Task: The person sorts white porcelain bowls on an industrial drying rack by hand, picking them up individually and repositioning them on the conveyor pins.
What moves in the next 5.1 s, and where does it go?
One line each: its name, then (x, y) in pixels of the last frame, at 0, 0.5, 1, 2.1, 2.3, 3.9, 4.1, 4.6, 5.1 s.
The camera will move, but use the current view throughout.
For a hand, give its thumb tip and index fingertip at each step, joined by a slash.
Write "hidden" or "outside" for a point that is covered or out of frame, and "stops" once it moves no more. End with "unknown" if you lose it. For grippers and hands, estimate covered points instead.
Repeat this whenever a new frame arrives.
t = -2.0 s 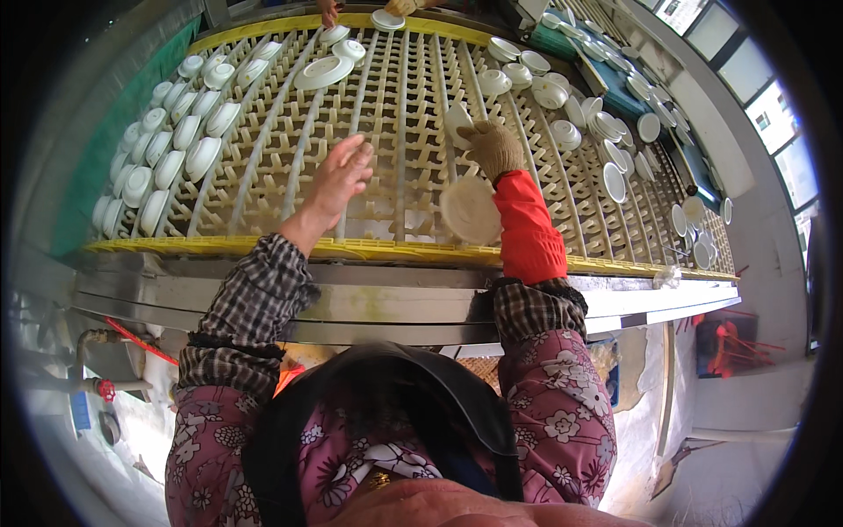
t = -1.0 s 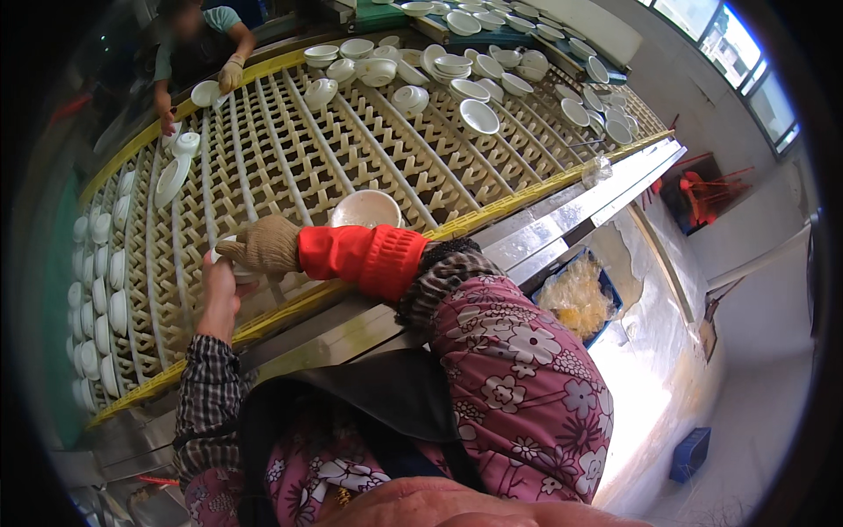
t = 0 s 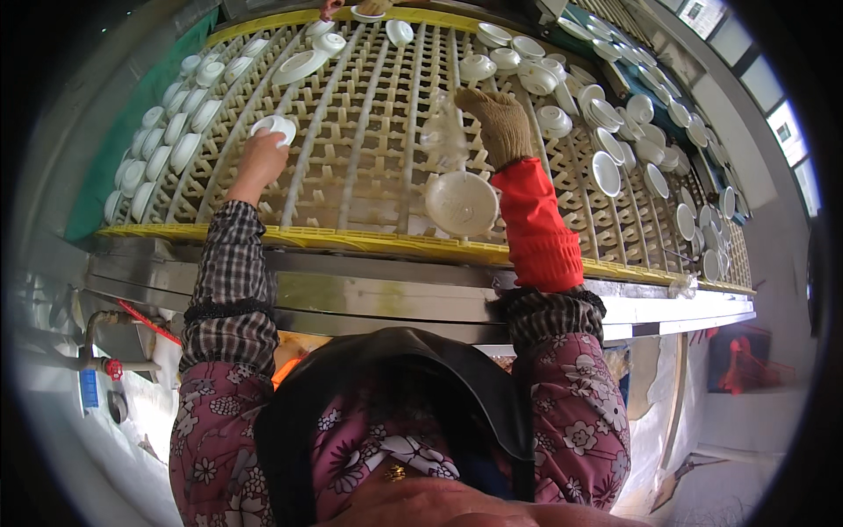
large white bowl: (462, 203) (463, 201) (442, 175) (442, 185) (462, 182) (479, 167) (488, 152) (494, 158) (543, 149)
small white bowl: (274, 130) (282, 157) stops
clear plastic wrap: (445, 129) (449, 146) (493, 139) hidden hidden hidden hidden hidden hidden
left hand: (279, 161)/(276, 142) (425, 240)/(438, 197) (405, 196)/(410, 192) (430, 175)/(423, 162) (436, 186)/(436, 161) (453, 169)/(443, 152) (473, 177)/(469, 153) (463, 163)/(457, 149) (536, 181)/(519, 142)
right hand: (463, 126)/(458, 114) (445, 160)/(469, 142) (505, 152)/(504, 142) (431, 180)/(437, 164) (453, 171)/(451, 170) (489, 179)/(492, 203) (476, 197)/(486, 218) (493, 189)/(498, 197) (515, 194)/(514, 178)

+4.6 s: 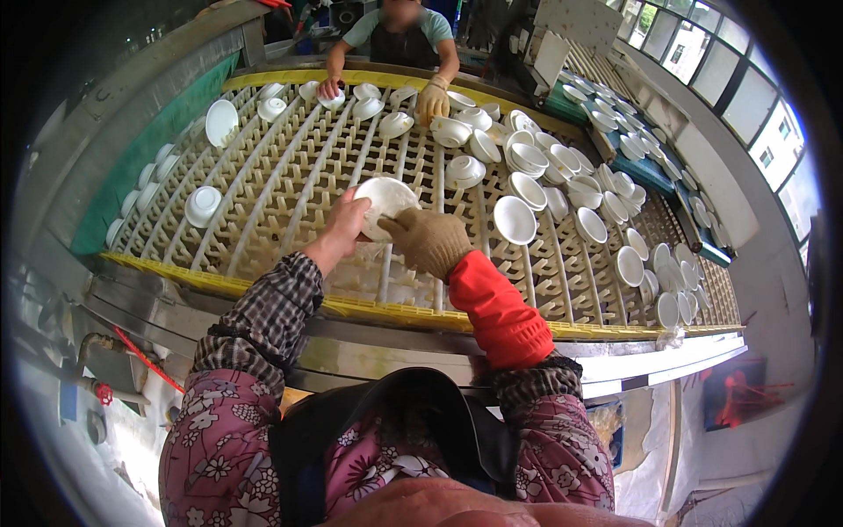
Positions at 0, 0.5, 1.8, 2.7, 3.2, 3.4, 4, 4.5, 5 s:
large white bowl: (386, 208) (429, 193) (248, 209) (264, 213) stops
clear plastic wrap: hidden hidden (501, 151) (614, 256) (552, 276) (666, 290) hidden hidden hidden
white porcelain bowl: (514, 220) (514, 220) (514, 220) (514, 220) (514, 220) (478, 219) (442, 205) (356, 222) (356, 222)
left hand: (364, 216)/(365, 203) (421, 227)/(404, 189) (256, 241)/(249, 215) (325, 238)/(325, 239) (508, 286)/(520, 278) (435, 258)/(444, 247) (414, 253)/(419, 238) (394, 260)/(398, 245) (473, 222)/(477, 210)
right hand: (382, 239)/(397, 248) (414, 244)/(415, 228) (502, 211)/(504, 182) (614, 290)/(621, 266) (549, 299)/(546, 286) (673, 307)/(672, 297) (624, 345)/(640, 340) (615, 339)/(624, 339) (568, 246)/(546, 250)

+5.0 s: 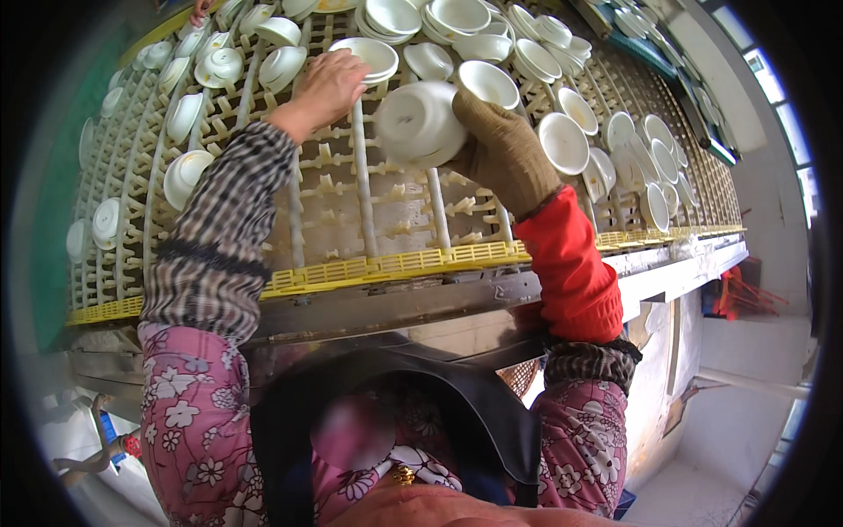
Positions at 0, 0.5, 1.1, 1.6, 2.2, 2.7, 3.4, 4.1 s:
white porcelain bowl: (421, 123) (355, 194) (355, 194) (355, 194) (355, 194) (355, 194) (355, 194) (339, 199)
white porcelain bowl: (365, 58) (289, 100) (241, 167) (241, 167) (241, 167) hidden hidden hidden
white porcelain bowl: hidden (332, 133) (341, 119) (272, 104) (198, 130) (198, 130) hidden hidden
white porcelain bowl: (489, 84) (478, 81) (413, 59) (429, 59) stops
white porcelain bowl: hidden hidden hidden hidden hidden (529, 65) (469, 152) (469, 152)
white porcelain bowl: hidden (381, 14) (381, 14) (381, 14) (381, 14) (381, 14) (277, 96) (292, 177)
white porcelain bowl: hidden hidden hidden hidden hidden hidden (533, 111) (512, 92)
left hand: (353, 107)/(355, 91) (275, 100)/(281, 106) (322, 182)/(330, 161) (257, 104)/(253, 101) (318, 122)/(320, 88) (342, 72)/(343, 40) (252, 77)/(260, 81) (327, 251)/(325, 180)
right hand: (476, 114)/(450, 123) (460, 127)/(475, 113) (422, 99)/(431, 79) (527, 154)/(537, 124) (449, 79)/(469, 47) (463, 97)/(480, 98) (508, 151)/(517, 136) (546, 133)/(560, 138)

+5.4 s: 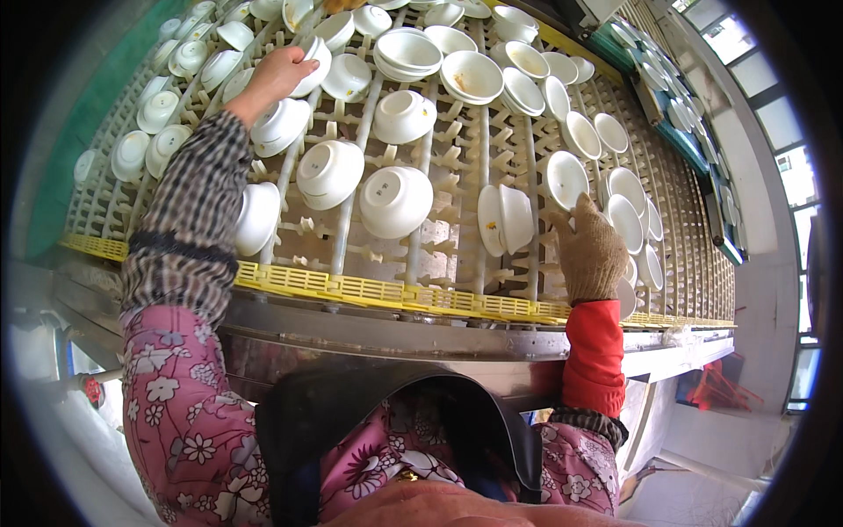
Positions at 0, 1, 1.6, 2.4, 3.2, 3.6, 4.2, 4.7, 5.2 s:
white porcelain bowl: (310, 66) (322, 210) (208, 123) (194, 142) (194, 142) (194, 142) hidden hidden hidden
white porcelain bowl: (566, 180) (560, 171) (560, 193) (487, 210) stops
white porcelain bowl: hidden hidden hidden hidden (369, 45) (352, 44) (492, 147) (426, 118) (426, 118)
white porcelain bowl: hidden hidden hidden hidden hidden hidden (366, 49) (354, 48) (327, 47)
left hand: (313, 83)/(297, 91) (341, 179)/(347, 189) (200, 147)/(182, 145) (310, 165)/(309, 127) (379, 183)/(379, 165) (340, 95)/(339, 79) (498, 150)/(481, 157) (380, 92)/(379, 71) (295, 46)/(291, 45)
right hand: (550, 231)/(570, 223) (535, 201)/(554, 203) (577, 193)/(577, 171) (463, 149)/(468, 143) (636, 197)/(655, 186) (422, 122)/(430, 82) (552, 145)/(560, 138) (577, 178)/(581, 177) (434, 41)/(429, 31)

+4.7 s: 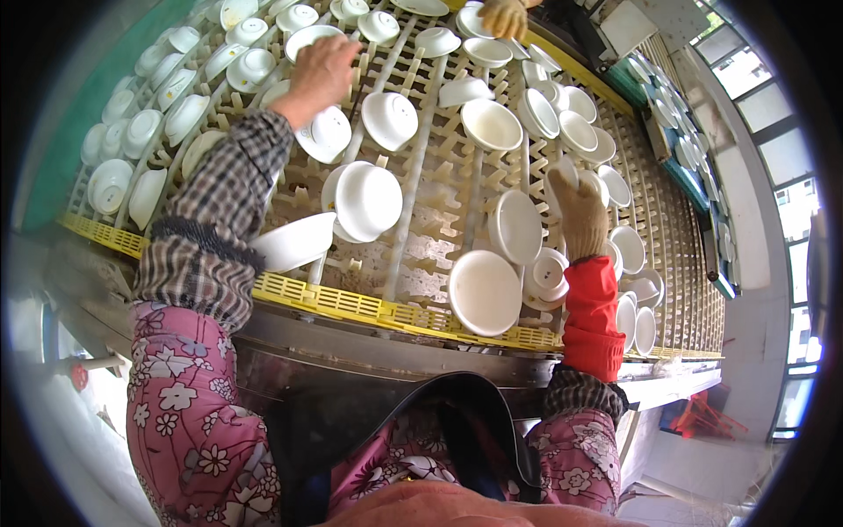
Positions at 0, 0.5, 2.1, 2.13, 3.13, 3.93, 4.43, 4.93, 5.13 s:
white porcelain bowl: (365, 200) (365, 200) (365, 200) (365, 200) (365, 200) (365, 200) (236, 170) (225, 165) (236, 174)
white porcelain bowl: hidden hidden (476, 80) (476, 79) (435, 176) (417, 176) (398, 163) (385, 119) (358, 149)
white porcelain bowl: hidden hidden hidden hidden hidden (442, 107) (322, 120) stops
left hand: (348, 91)/(351, 70) (274, 41)/(272, 40) (329, 149)/(342, 139) (328, 153)/(343, 140) (232, 207)/(243, 187) (277, 147)/(286, 114) (251, 186)/(254, 147) (235, 147)/(228, 132) (232, 145)/(235, 137)
right hand: (550, 195)/(556, 195) (399, 39)/(398, 29) (450, 115)/(477, 111) (448, 114)/(475, 112) (422, 220)/(444, 220) (488, 109)/(478, 103) (389, 224)/(403, 188) (449, 123)/(446, 108) (431, 169)/(451, 153)

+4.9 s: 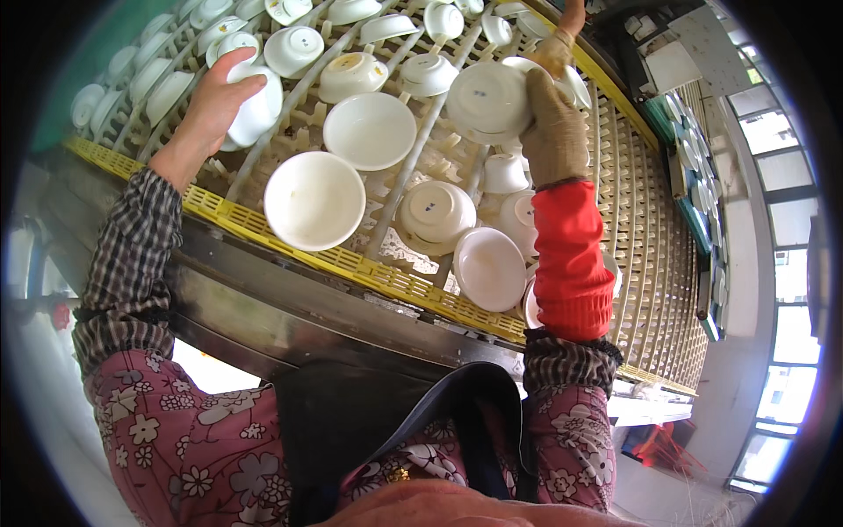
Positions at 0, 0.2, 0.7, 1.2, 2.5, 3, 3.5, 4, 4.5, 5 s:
white porcelain bowl: (250, 105) (261, 121) (220, 116) (220, 116) hidden hidden hidden hidden hidden hidden
white porcelain bowl: (489, 101) (456, 128) (456, 128) (456, 128) hidden hidden hidden hidden hidden hidden
white porcelain bowl: (369, 130) (369, 130) (341, 114) (333, 123) hidden hidden hidden hidden hidden hidden
white porcelain bowl: (489, 269) (489, 269) (489, 269) (489, 269) (336, 160) (323, 151) hidden hidden hidden hidden
white porcelain bowl: hidden hidden hidden hidden (506, 267) (505, 246) (508, 227) (521, 245) (529, 238) (377, 85)
left hand: (257, 89)/(248, 70) (253, 85)/(255, 78) (336, 169)/(333, 153) (312, 87)/(313, 68) (316, 175)/(318, 169) (398, 224)/(430, 205) (439, 100)/(446, 87) (457, 185)/(484, 164) (506, 245)/(509, 241) (400, 78)/(405, 55)
right hand: (521, 122)/(518, 105) (485, 166)/(504, 152) (482, 253)/(493, 219) (544, 230)/(563, 212) (490, 242)/(519, 227) (482, 237)/(511, 218) (466, 252)/(491, 212) (551, 167)/(557, 149) (568, 267)/(577, 260) (598, 158)/(590, 155)

